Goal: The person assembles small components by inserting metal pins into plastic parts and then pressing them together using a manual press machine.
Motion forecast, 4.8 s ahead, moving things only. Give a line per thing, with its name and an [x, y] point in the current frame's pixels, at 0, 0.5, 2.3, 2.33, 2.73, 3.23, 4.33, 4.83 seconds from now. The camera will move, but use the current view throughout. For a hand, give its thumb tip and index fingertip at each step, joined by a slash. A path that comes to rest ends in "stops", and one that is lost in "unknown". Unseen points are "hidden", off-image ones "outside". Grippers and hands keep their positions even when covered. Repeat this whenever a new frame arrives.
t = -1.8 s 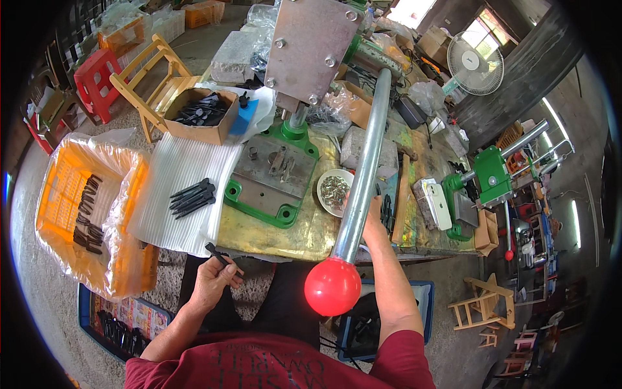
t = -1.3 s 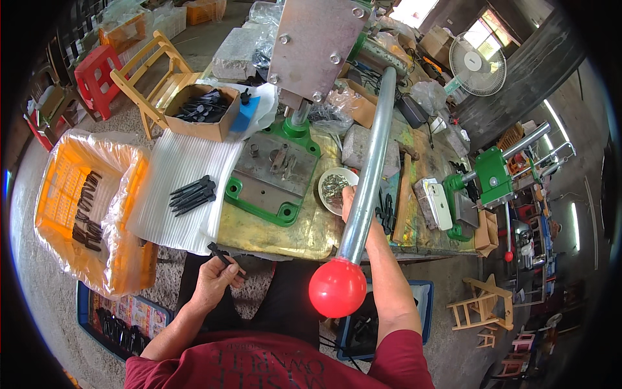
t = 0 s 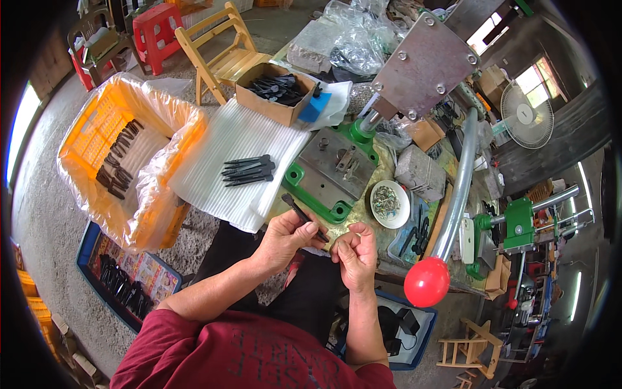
black plastic part: [303, 216] [300, 217] [298, 214] [298, 211] [309, 165] [337, 134] [353, 140] [358, 141]
steel press lever with red knob: [460, 198] [460, 198] [460, 198] [460, 198] [460, 198] [460, 198] [460, 198] [467, 172]
left hand: [313, 223]/[319, 221] [310, 221]/[318, 222] [308, 220]/[314, 218] [309, 218]/[314, 216] [321, 173]/[323, 175] [342, 142]/[339, 141] [351, 149]/[349, 142] [354, 150]/[351, 143]
right hand: [342, 241]/[352, 226] [330, 245]/[339, 229] [327, 236]/[324, 241] stops

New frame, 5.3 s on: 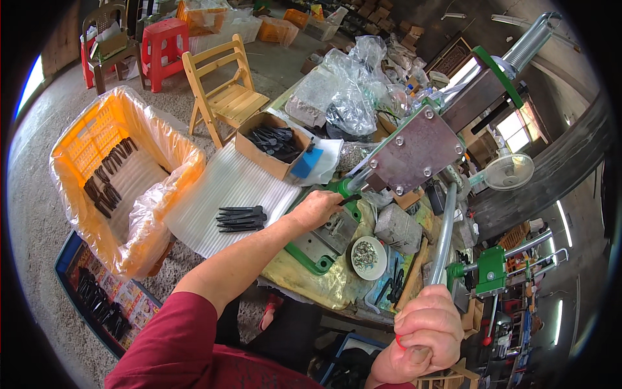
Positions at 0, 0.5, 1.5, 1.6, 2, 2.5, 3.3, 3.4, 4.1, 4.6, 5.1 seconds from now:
black plastic part: [348, 200] [346, 201] [346, 201] [345, 199] [347, 195] [313, 185] [244, 203] [243, 208] hidden hidden hidden
steel press lever with red knob: [443, 248] [410, 246] [406, 245] [415, 249] [433, 252] [436, 261] [430, 262] stops
left hand: [344, 210]/[341, 203] [341, 209]/[341, 201] [339, 208]/[339, 201] [339, 208]/[338, 201] [342, 206]/[342, 197] [323, 189]/[323, 194] [239, 211]/[235, 206] [235, 215]/[232, 208] [242, 218]/[238, 209] [238, 319]/[238, 315] [222, 287]/[223, 293]
right hand: [408, 353]/[407, 338] [342, 300]/[347, 302] [338, 293]/[344, 296] [344, 308]/[353, 309] [360, 323]/[372, 322] [369, 339]/[379, 325] [327, 278]/[331, 278] [326, 278]/[329, 277] [323, 277]/[326, 275] stops

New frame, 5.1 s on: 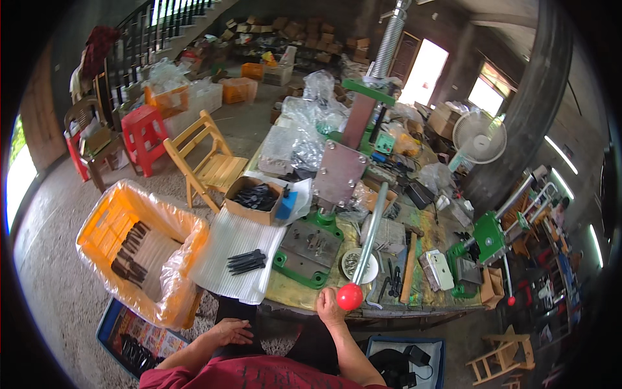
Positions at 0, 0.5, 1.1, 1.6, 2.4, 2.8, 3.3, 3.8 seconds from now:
left hand: [246, 321]/[249, 327] [249, 325]/[248, 324] [249, 327]/[249, 325] [250, 328]/[250, 326] [252, 329]/[251, 326] [260, 333]/[259, 327] [287, 288]/[289, 273] [279, 275]/[280, 255]
right hand: [322, 293]/[325, 291] [316, 295]/[319, 293] [321, 296]/[323, 293] [318, 297]/[321, 294] [324, 294]/[326, 294] [323, 296]/[325, 293] [341, 232]/[347, 223] [321, 205]/[327, 197]

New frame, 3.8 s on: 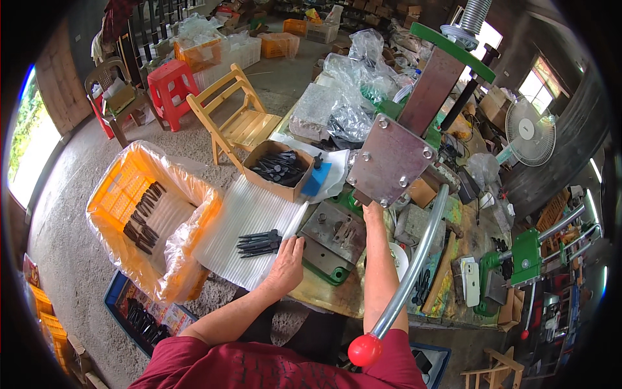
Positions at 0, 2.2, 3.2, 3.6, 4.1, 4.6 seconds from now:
bunch of black plastic parts: [259, 243] [259, 243] [259, 243] [271, 242] stops
left hand: [296, 260]/[300, 238] [290, 293]/[289, 265] [257, 261]/[257, 240] [269, 254]/[271, 233] stops
right hand: [357, 182]/[365, 174] [360, 208]/[365, 201] [357, 285]/[359, 281] stops

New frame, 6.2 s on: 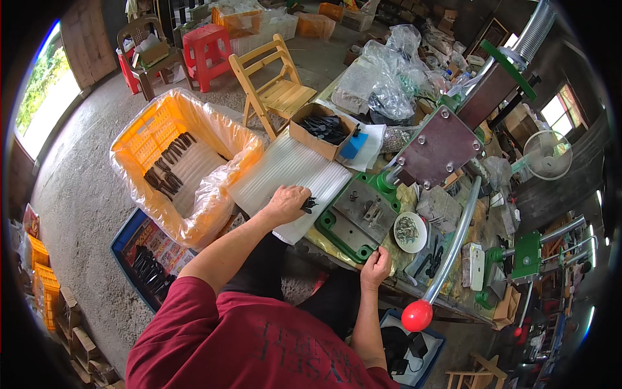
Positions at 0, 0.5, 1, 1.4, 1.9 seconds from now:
bunch of black plastic parts: [305, 203] [295, 174] [288, 176] [286, 181] [277, 175]
left hand: [301, 210]/[306, 196] [299, 183]/[297, 168] [295, 178]/[291, 172] [299, 185]/[293, 182] [288, 168]/[282, 167]

